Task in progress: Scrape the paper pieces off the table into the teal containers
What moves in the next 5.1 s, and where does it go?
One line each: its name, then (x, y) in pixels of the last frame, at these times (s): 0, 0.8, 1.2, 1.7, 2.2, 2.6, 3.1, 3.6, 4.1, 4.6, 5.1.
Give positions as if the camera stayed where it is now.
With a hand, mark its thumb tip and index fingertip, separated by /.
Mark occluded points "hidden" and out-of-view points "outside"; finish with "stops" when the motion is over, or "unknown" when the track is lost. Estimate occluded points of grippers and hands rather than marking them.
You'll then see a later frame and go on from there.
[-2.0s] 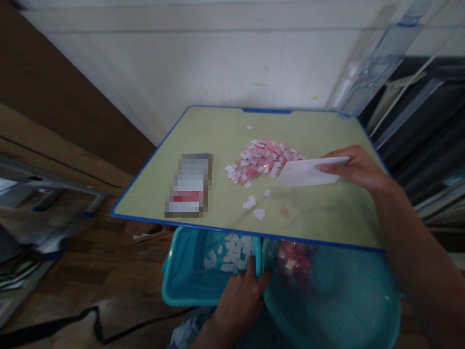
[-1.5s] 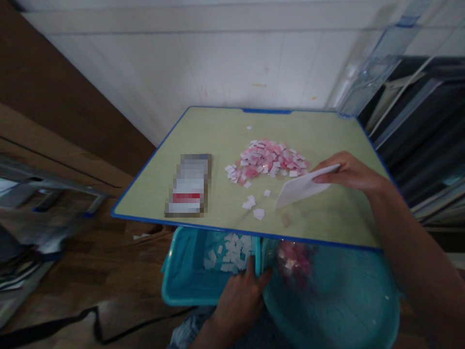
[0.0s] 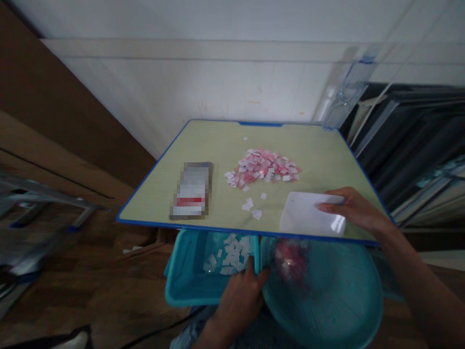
white plastic scraper: (312, 214) (299, 187) (268, 191) (268, 191) (277, 184) (292, 178) (275, 180) (278, 180) (263, 190) (258, 194) (242, 205)
small cluster of white paper pieces: (252, 207) (252, 207) (241, 217) (238, 216) (238, 216) (238, 216) (238, 216) (238, 216) (238, 216) (238, 215) (225, 229)
right hand: (320, 210)/(325, 214) (306, 186)/(303, 188) (272, 186)/(276, 188) (274, 186)/(275, 187) (283, 177)/(287, 180) (295, 172)/(300, 176) (279, 174)/(280, 175) (282, 173)/(283, 175) (269, 184)/(275, 189) (264, 186)/(270, 193) (246, 196)/(248, 199)

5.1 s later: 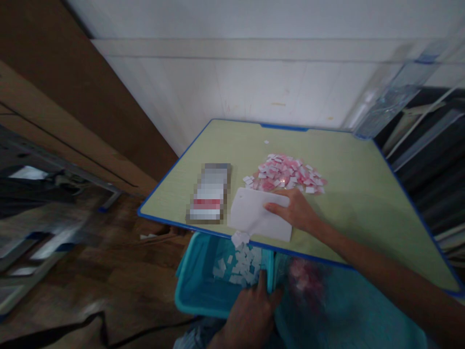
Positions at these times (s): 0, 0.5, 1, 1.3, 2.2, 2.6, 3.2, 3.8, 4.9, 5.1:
white plastic scraper: (260, 214) (271, 203) (261, 219) (255, 225) (325, 180) (330, 178) (336, 184) (341, 197) (327, 192) (332, 200)
small cluster of pink and white paper pieces: hidden hidden hidden hidden hidden (301, 195) (301, 195) (301, 195) (287, 199) (286, 201)
right hand: (265, 206)/(267, 209) (276, 196)/(282, 203) (265, 213)/(267, 217) (263, 220)/(264, 221) (333, 179)/(327, 179) (338, 177)/(334, 179) (344, 181)/(344, 186) (350, 194)/(347, 196) (338, 192)/(329, 189) (342, 200)/(333, 198)

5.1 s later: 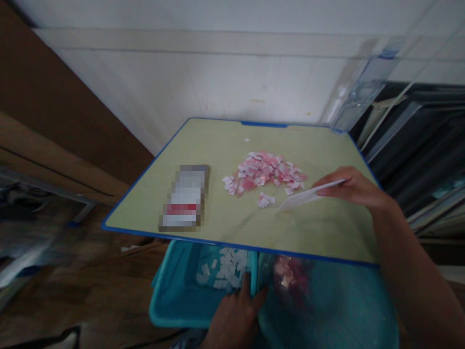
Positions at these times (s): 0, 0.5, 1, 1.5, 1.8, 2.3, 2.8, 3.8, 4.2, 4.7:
white plastic scraper: (310, 195) (299, 192) (305, 190) (313, 199) (298, 197) (302, 194) (297, 207) (315, 226) (314, 186) (311, 191)
right hand: (318, 195)/(311, 193) (308, 193)/(301, 190) (315, 193)/(308, 190) (320, 196)/(314, 194) (309, 197)/(300, 193) (312, 195)/(304, 191) (305, 206)/(295, 203) (330, 219)/(318, 222) (323, 186)/(318, 184) (320, 188)/(319, 188)

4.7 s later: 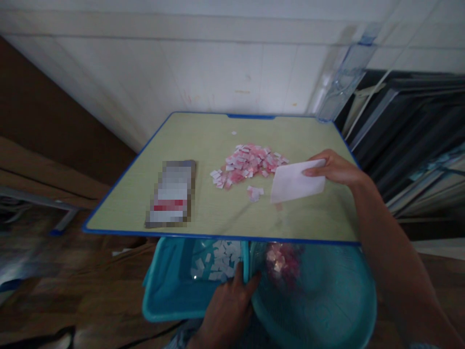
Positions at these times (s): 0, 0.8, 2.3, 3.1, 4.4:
white plastic scraper: (298, 180) (305, 205) (293, 179) (284, 194) (281, 184)
small cluster of pink and white paper pieces: (255, 193) (255, 193) (259, 204) (254, 218) hidden
right hand: (305, 176)/(305, 177) (312, 201)/(314, 203) (295, 173)/(300, 175) (287, 185)/(287, 187) (282, 180)/(285, 181)

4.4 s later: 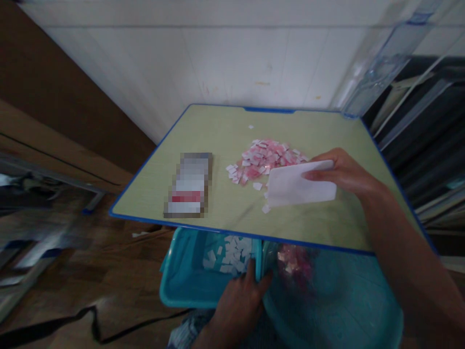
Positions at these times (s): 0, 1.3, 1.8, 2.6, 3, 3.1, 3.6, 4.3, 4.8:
white plastic scraper: (301, 183) (289, 190) (304, 197) (330, 213) (297, 183) (287, 185) (266, 195) (301, 176) (308, 183)
right hand: (303, 179)/(305, 181) (298, 187)/(300, 188) (311, 193)/(304, 191) (344, 209)/(334, 208) (302, 181)/(300, 182) (294, 183)/(293, 183) (270, 189)/(274, 192) (304, 170)/(307, 172) (311, 177)/(311, 178)

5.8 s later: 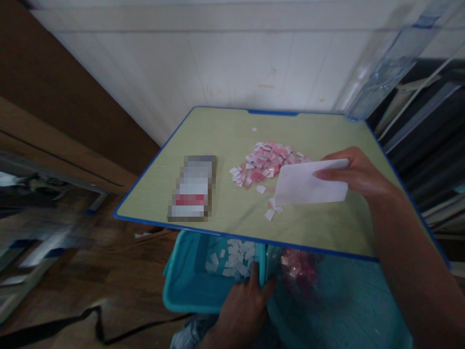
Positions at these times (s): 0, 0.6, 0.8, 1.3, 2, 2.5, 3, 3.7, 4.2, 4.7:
white plastic scraper: (312, 182) (284, 196) (286, 196) (265, 208) (312, 184) (314, 177) (311, 187) (319, 190) (320, 197) (303, 187)
right hand: (317, 176)/(319, 179) (286, 190)/(291, 193) (289, 189)/(293, 192) (268, 205)/(276, 207) (317, 179)/(321, 181) (318, 172)/(326, 176) (313, 182)/(316, 185) (320, 185)/(323, 187) (324, 192)/(324, 191) (311, 183)/(312, 183)

